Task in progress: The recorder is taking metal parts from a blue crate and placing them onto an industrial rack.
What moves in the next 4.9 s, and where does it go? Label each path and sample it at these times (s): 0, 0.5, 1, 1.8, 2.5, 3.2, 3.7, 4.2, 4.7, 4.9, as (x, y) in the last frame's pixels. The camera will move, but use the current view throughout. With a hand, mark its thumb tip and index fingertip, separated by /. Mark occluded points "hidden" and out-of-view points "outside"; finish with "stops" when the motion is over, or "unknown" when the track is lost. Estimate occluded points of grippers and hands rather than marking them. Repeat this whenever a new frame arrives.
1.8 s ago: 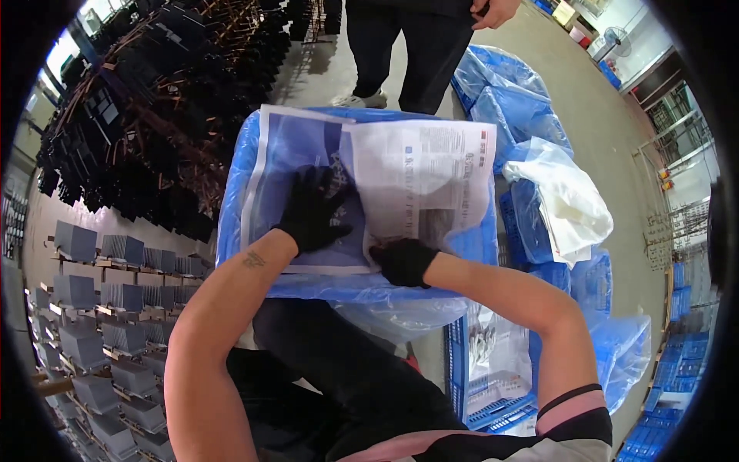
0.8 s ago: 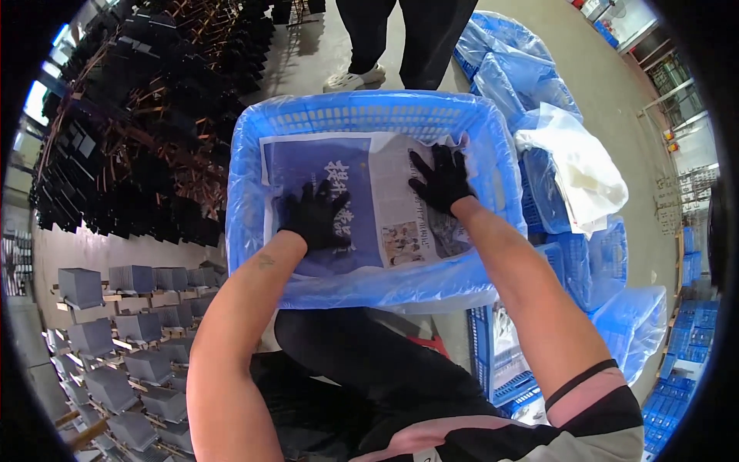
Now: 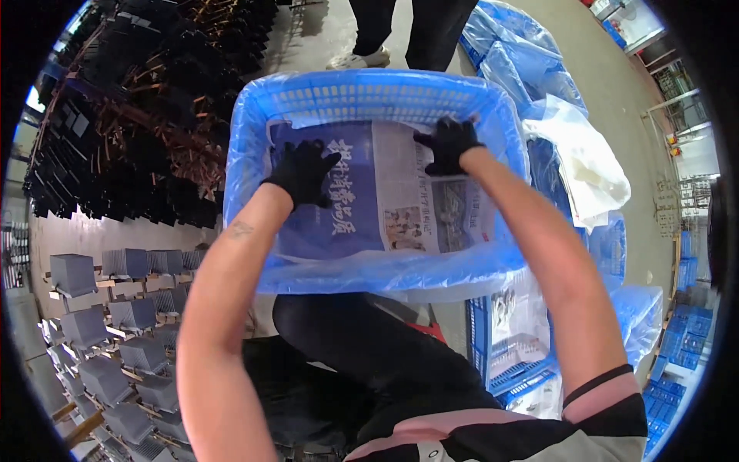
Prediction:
blue and white newspaper sheet: (376, 189) (373, 189) (378, 191) (383, 189) (401, 172) (350, 240) stops
silver finned heat sink: hidden hidden hidden hidden outside outside (166, 457) outside (217, 459) (233, 355)
left hand: (325, 204)/(336, 150) (304, 255)/(327, 193) (305, 239)/(317, 201) (320, 177)/(324, 127) (365, 191)/(356, 170) outside outside outside outside (309, 397)/(253, 390)
right hand: (424, 170)/(417, 132) (451, 228)/(427, 205) (458, 245)/(422, 222) (435, 160)/(418, 132) (436, 158)/(424, 123) (199, 338)/(177, 323) (244, 393)/(222, 380) (264, 403)/(240, 392) outside/(235, 453) (282, 407)/(247, 335)

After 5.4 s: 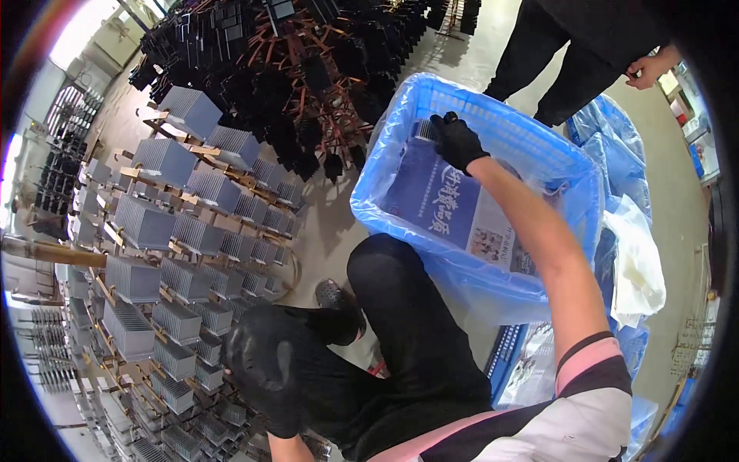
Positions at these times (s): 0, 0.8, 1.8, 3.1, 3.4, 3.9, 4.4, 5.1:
silver finned heat sink: (128, 329) (128, 329) (136, 297) (425, 147) (424, 141) (416, 140) (425, 155) (425, 155)
silver finned heat sink: (133, 278) (133, 278) (133, 278) (133, 278) (133, 278) (133, 278) (133, 278) (148, 266)
left hand: (285, 347)/(256, 332) (156, 377)/(150, 373) (148, 352)/(140, 338) (270, 322)/(258, 304) (247, 333)/(237, 319) (213, 340)/(203, 327) (139, 293)/(110, 261) (142, 270)/(139, 242)
right hand: (442, 144)/(436, 118) (439, 131)/(433, 107) (152, 297)/(156, 291) (437, 167)/(430, 141) (432, 156)/(428, 139) (433, 151)/(428, 144) (197, 259)/(177, 212) (158, 283)/(142, 240)

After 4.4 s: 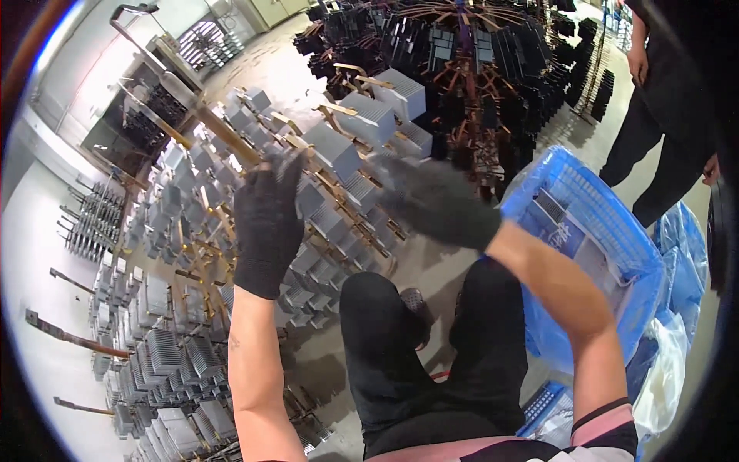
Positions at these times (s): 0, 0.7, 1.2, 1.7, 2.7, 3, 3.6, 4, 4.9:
silver finned heat sink: (303, 194) (303, 189) (343, 220) (538, 210) (535, 209) (536, 212) (538, 221) stops
left hand: (294, 201)/(289, 160) (295, 189)/(305, 165) (314, 245)/(286, 212) (444, 247)/(435, 212) (391, 278)/(387, 260) (310, 234)/(302, 213) (333, 154)/(334, 150) (340, 154)/(341, 151) (326, 154)/(334, 139)
right hand: (387, 197)/(382, 157) (302, 207)/(310, 165) (364, 249)/(370, 194) (549, 227)/(558, 172) (536, 226)/(531, 207) (521, 191)/(520, 169) (335, 170)/(338, 145) (341, 166)/(347, 152) (339, 166)/(344, 139)

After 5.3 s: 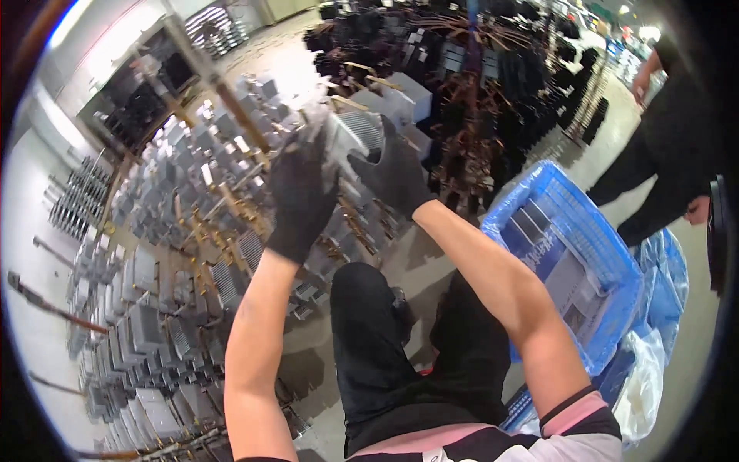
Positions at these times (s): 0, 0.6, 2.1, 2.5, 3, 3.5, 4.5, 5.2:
silver finned heat sink: (356, 136) (532, 217) hidden hidden hidden hidden (514, 229) (514, 229)
silver finned heat sink: (381, 107) (381, 107) (367, 107) (378, 107) (386, 104) (374, 106) (481, 225) (504, 239)
left hand: (332, 165)/(322, 128) (379, 281)/(371, 255) (354, 97)/(358, 77) (372, 110)/(373, 108) (385, 105)/(380, 107) (366, 113)/(373, 90) (449, 250)/(441, 210) (406, 265)/(399, 247)
right hand: (355, 154)/(377, 121) (531, 240)/(541, 208) (377, 133)/(374, 89) (378, 129)/(378, 89) (381, 127)/(381, 96) (375, 119)/(377, 90) (488, 254)/(498, 199) (501, 253)/(506, 224)

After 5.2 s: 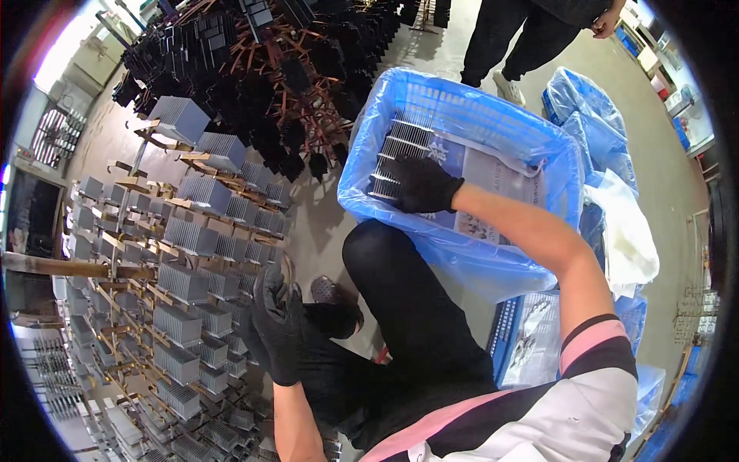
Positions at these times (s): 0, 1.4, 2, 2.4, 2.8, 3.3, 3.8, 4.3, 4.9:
silver finned heat sink: (179, 120) (194, 96) (324, 71) (460, 151) (448, 134) (454, 132) (441, 138) stops
silver finned heat sink: (171, 403) (171, 403) (171, 403) (171, 403) (171, 403) (171, 403) (171, 403) (178, 385) (176, 382)
left hand: (291, 288)/(275, 272) (203, 106)/(198, 98) (277, 290)/(264, 269) (275, 311)/(262, 293) (279, 306)/(269, 287) (237, 366)/(223, 354) (188, 418)/(178, 414) (186, 400)/(181, 393) (183, 397)/(179, 385)
right hand: (394, 200)/(382, 166) (210, 121)/(210, 99) (351, 100)/(346, 52) (473, 168)/(465, 138) (460, 149)/(455, 126) (464, 144)/(455, 116) (234, 409)/(215, 393) (181, 379)/(194, 389) (182, 375)/(197, 385)

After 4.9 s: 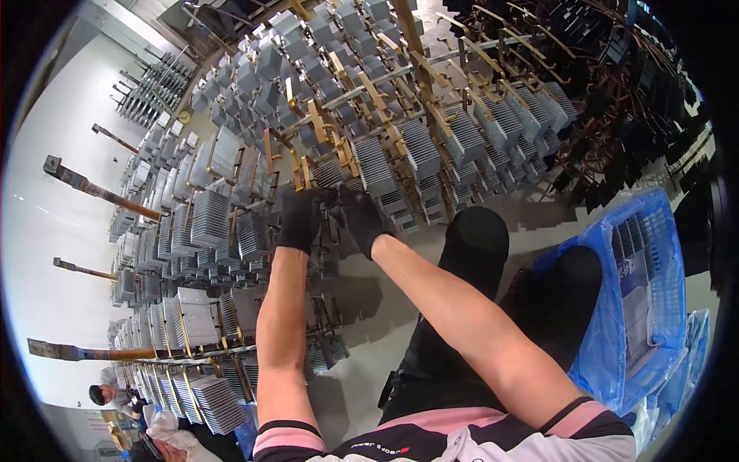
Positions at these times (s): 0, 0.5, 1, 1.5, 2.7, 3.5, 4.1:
silver finned heat sink: (329, 181) (341, 182) (315, 210) (421, 228) (639, 265) (643, 270) (646, 275)
left hand: (320, 196)/(327, 186) (323, 190)/(329, 189) (304, 229)/(302, 208) (371, 233)/(376, 209) (510, 236)/(507, 219) (375, 230)/(365, 229) (346, 178)/(349, 165)
right hand: (340, 184)/(335, 204) (352, 179)/(333, 197) (328, 213)/(335, 205) (445, 259)/(451, 209) (629, 283)/(637, 266) (573, 211)/(573, 187) (374, 166)/(375, 169)

